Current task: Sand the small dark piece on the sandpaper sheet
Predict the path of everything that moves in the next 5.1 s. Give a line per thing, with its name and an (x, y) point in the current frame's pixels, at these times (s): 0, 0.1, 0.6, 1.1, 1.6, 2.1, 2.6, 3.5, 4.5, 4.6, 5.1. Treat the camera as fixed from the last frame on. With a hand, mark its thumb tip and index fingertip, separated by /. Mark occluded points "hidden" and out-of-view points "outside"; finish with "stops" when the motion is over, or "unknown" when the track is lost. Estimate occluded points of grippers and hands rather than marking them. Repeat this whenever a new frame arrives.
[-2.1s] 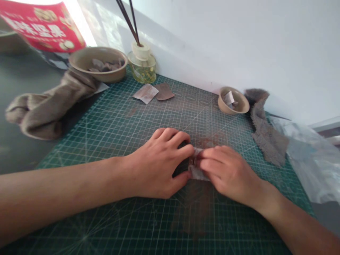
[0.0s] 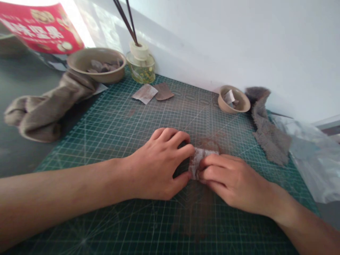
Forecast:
small dark piece: (199, 174) (208, 149) (199, 167) (199, 176) (209, 158) (203, 148) (195, 164) (203, 147) (225, 148) (225, 149) (228, 157)
left hand: (189, 172)/(190, 158) (189, 172)/(190, 157) (189, 172)/(190, 158) (188, 173)/(190, 159) (188, 172)/(190, 158) (189, 172)/(191, 158) (188, 173)/(190, 158) (188, 173)/(191, 157) (192, 158)/(192, 148) (192, 156)/(192, 145) (218, 160)/(221, 143)
right hand: (211, 169)/(210, 178) (212, 163)/(211, 171) (211, 167)/(208, 175) (210, 169)/(208, 176) (212, 162)/(210, 168) (210, 159)/(207, 166) (208, 162)/(208, 170) (208, 159)/(208, 165) (231, 147)/(225, 141) (231, 146)/(225, 142) (251, 157)/(236, 141)

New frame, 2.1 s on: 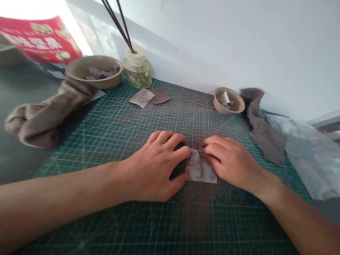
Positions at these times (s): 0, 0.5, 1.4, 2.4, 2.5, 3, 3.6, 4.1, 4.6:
small dark piece: (201, 151) (193, 167) (200, 150) (221, 151) (221, 151) (224, 160) (226, 169) (222, 168) (228, 168)
left hand: (187, 176)/(189, 161) (186, 177)/(188, 162) (186, 176)/(189, 161) (189, 162)/(190, 151) (190, 160)/(190, 148) (215, 163)/(217, 146) (219, 179)/(225, 165) (218, 179)/(222, 165) (216, 176)/(222, 163)
right hand: (207, 162)/(205, 169) (206, 165)/(205, 173) (206, 162)/(205, 168) (226, 150)/(221, 144) (226, 149)/(221, 145) (245, 160)/(231, 143) (243, 164)/(227, 150) stops

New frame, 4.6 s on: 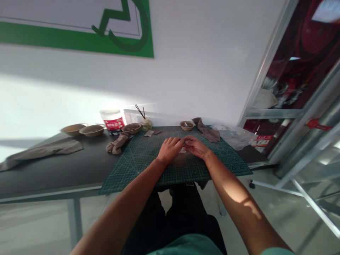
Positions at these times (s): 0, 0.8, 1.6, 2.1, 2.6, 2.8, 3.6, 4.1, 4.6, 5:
small dark piece: (185, 142) (182, 143) (175, 147) (175, 147) (176, 146) (176, 146) (177, 144) (174, 150) (179, 149) (174, 150)
left hand: (182, 147)/(182, 142) (181, 147)/(180, 142) (171, 153)/(172, 149) stops
right hand: (186, 137)/(182, 137) (183, 140)/(180, 138) (177, 148)/(174, 149) (178, 148)/(176, 150) stops

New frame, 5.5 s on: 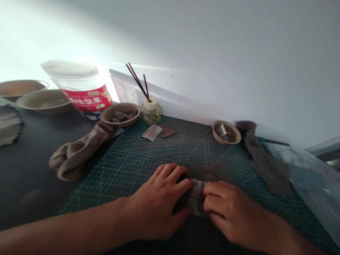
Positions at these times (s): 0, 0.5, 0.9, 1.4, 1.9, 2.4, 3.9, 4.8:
small dark piece: (201, 203) (199, 201) (201, 186) (199, 201) (202, 207) (203, 201) (197, 197) (200, 188)
left hand: (187, 208)/(193, 190) (185, 211)/(191, 194) (185, 210)/(190, 196) (186, 212)/(190, 194) stops
right hand: (209, 202)/(209, 209) (205, 200)/(206, 208) (208, 196)/(208, 206) (210, 202)/(207, 210) (209, 206)/(210, 214) (206, 203)/(207, 211) (204, 199)/(207, 205) (207, 192)/(208, 200)

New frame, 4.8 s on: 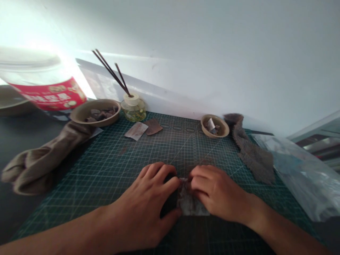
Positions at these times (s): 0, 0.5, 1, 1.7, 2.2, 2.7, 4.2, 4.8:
small dark piece: (189, 186) (189, 192) (191, 200) (192, 175) (188, 189) (195, 176) (210, 172) (212, 181)
left hand: (174, 209)/(180, 193) (174, 210)/(179, 193) (175, 210)/(180, 192) (176, 210)/(180, 192) (175, 211)/(179, 193) (177, 202)/(180, 188) (198, 175)/(211, 176) (205, 184)/(206, 182)
right hand: (197, 190)/(198, 198) (198, 194)/(198, 201) (198, 200)/(200, 207) (197, 185)/(197, 193) (196, 193)/(198, 201) (197, 181)/(198, 181) (216, 180)/(215, 167) (224, 191)/(220, 177)

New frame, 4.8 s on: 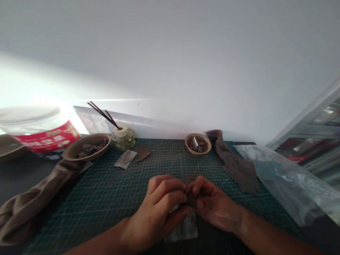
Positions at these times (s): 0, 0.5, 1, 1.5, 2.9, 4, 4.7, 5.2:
small dark piece: (191, 199) (191, 201) (193, 202) (193, 202) (176, 215) (176, 223) (177, 213) (179, 227)
left hand: (185, 204)/(185, 202) (187, 206)/(185, 201) (183, 204)/(188, 204) (182, 205)/(188, 207) (164, 228)/(171, 218) (162, 240)/(168, 223) (162, 237)/(168, 219) (162, 238)/(168, 220)
right hand: (199, 207)/(197, 194) (199, 210)/(197, 196) (198, 210)/(196, 195) (197, 209)/(195, 194) (178, 226)/(177, 224) (184, 225)/(183, 234) (187, 216)/(187, 225) (185, 227)/(186, 233)

